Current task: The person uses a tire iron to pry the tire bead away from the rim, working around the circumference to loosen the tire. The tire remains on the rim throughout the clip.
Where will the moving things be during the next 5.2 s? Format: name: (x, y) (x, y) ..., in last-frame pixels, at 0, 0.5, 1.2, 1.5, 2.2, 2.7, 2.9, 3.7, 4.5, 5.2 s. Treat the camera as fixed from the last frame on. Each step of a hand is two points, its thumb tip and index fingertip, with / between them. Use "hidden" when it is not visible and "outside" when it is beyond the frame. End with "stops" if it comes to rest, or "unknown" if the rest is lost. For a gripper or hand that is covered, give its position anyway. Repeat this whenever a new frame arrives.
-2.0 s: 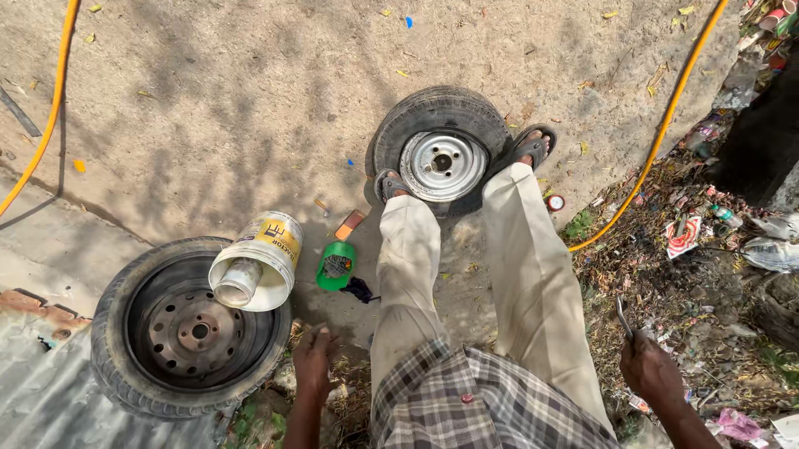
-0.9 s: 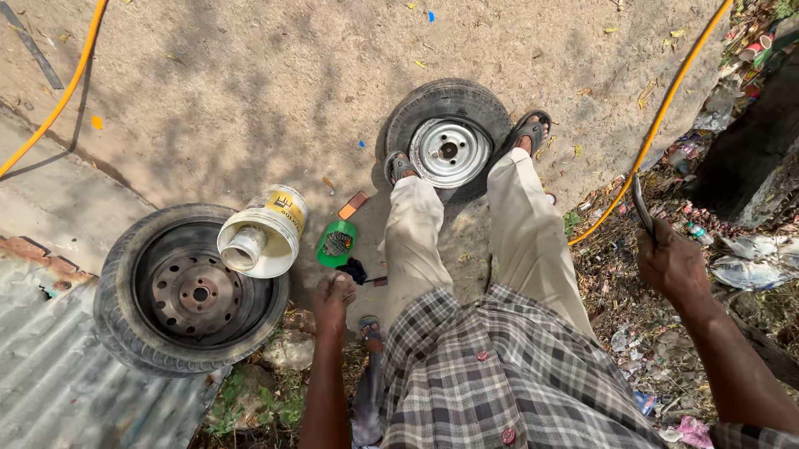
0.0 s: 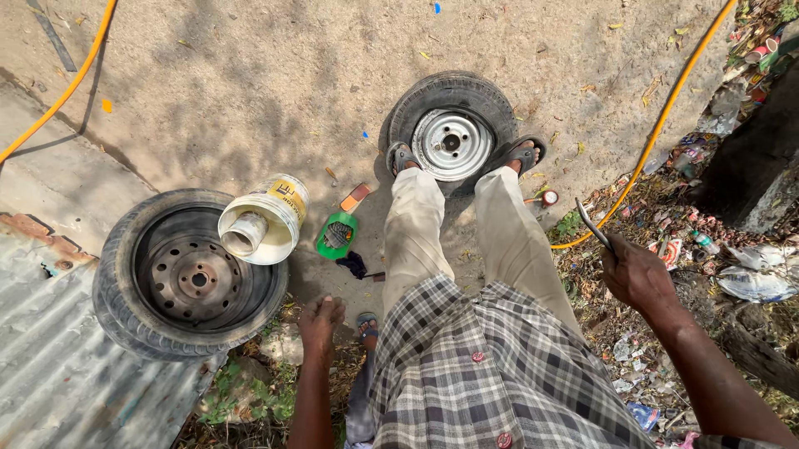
metal tire iron: (607, 243) (623, 300) (634, 222) (652, 263) (462, 188) (452, 184) (452, 191) (459, 176) (476, 167) (507, 152)
left hand: (329, 294)/(329, 291) (330, 296)/(331, 289) (324, 282)/(326, 279) (453, 235)/(450, 226) (456, 217)/(453, 224) (441, 209)/(436, 213) (439, 209)/(436, 211) (454, 197)/(456, 204) (493, 173)/(502, 175) (530, 145)/(533, 146)
right hand: (606, 251)/(608, 256) (622, 296)/(623, 294) (634, 236)/(638, 245) (657, 232)/(642, 223) (469, 167)/(465, 168) (462, 168)/(459, 167) (463, 167)/(459, 169) (452, 168)/(462, 165) (472, 171)/(471, 174) (495, 151)/(488, 154)

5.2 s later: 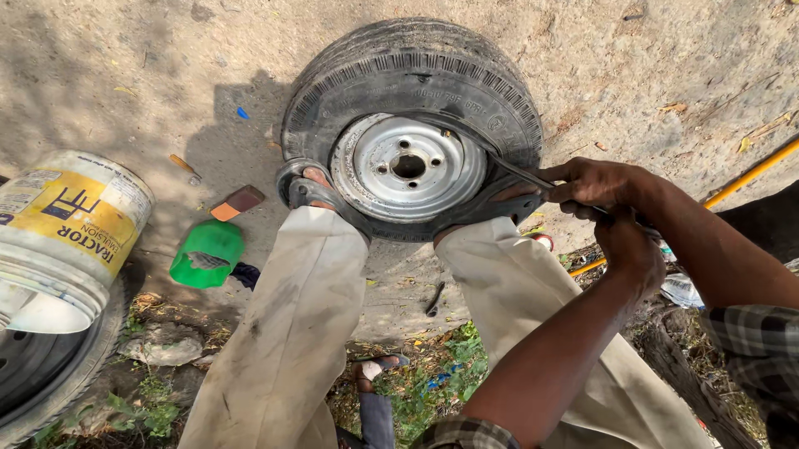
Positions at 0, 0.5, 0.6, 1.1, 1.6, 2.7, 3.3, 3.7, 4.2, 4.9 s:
metal tire iron: (568, 197) (569, 131) (582, 126) outside outside outside (468, 364) (414, 210) (407, 191) (397, 199)
left hand: (622, 198)/(624, 194) (607, 165)/(622, 168) (580, 187)/(587, 192) (317, 353)/(321, 345) outside outside (517, 448)/(484, 437) (437, 163)/(419, 142) (435, 145)/(433, 124) (411, 150)/(415, 141)
right hand: (544, 198)/(527, 187) (541, 160)/(553, 162) (542, 157)/(558, 163) outside outside outside (456, 410)/(437, 408) (407, 243)/(395, 252) (393, 227)/(383, 236) (385, 224)/(374, 232)

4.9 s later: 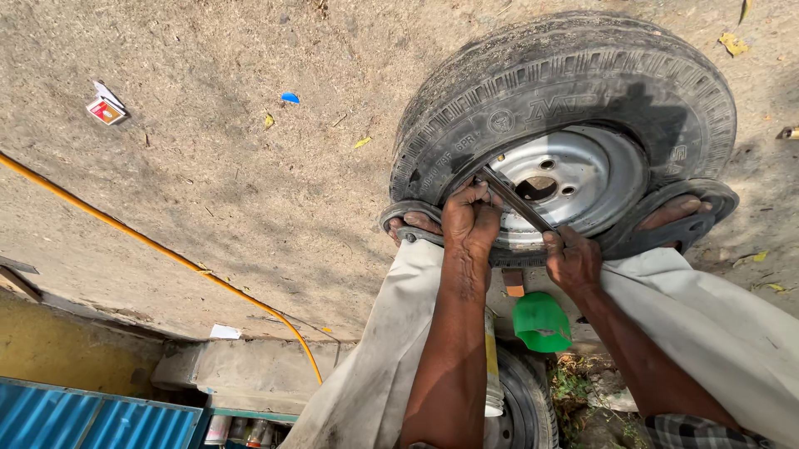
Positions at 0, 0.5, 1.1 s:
metal tire iron: (524, 211) (521, 201) (515, 274)
left hand: (478, 186)/(473, 178) (485, 179)/(483, 164) (556, 313)/(511, 260)
right hand: (544, 230)/(554, 236) (543, 252)/(550, 257) (537, 284)/(518, 292)

